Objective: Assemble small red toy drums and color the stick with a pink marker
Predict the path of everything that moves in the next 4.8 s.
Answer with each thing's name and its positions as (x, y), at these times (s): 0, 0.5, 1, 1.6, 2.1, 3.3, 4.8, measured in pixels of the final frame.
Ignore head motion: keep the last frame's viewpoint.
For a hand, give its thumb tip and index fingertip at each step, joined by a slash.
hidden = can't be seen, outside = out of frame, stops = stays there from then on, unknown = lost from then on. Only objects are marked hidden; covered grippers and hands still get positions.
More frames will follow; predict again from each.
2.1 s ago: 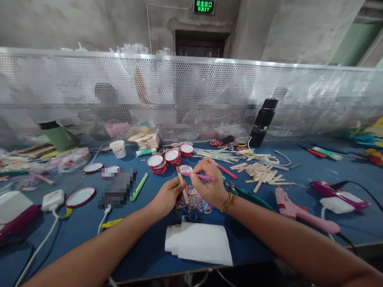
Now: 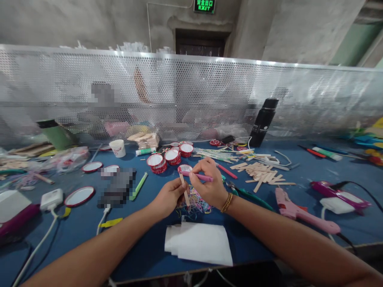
right hand: (194, 173)/(197, 179) (194, 172)/(197, 179) (196, 170)/(197, 176) (197, 169)/(200, 175) (195, 165)/(192, 167) (194, 168)/(196, 172) (193, 172)/(195, 176)

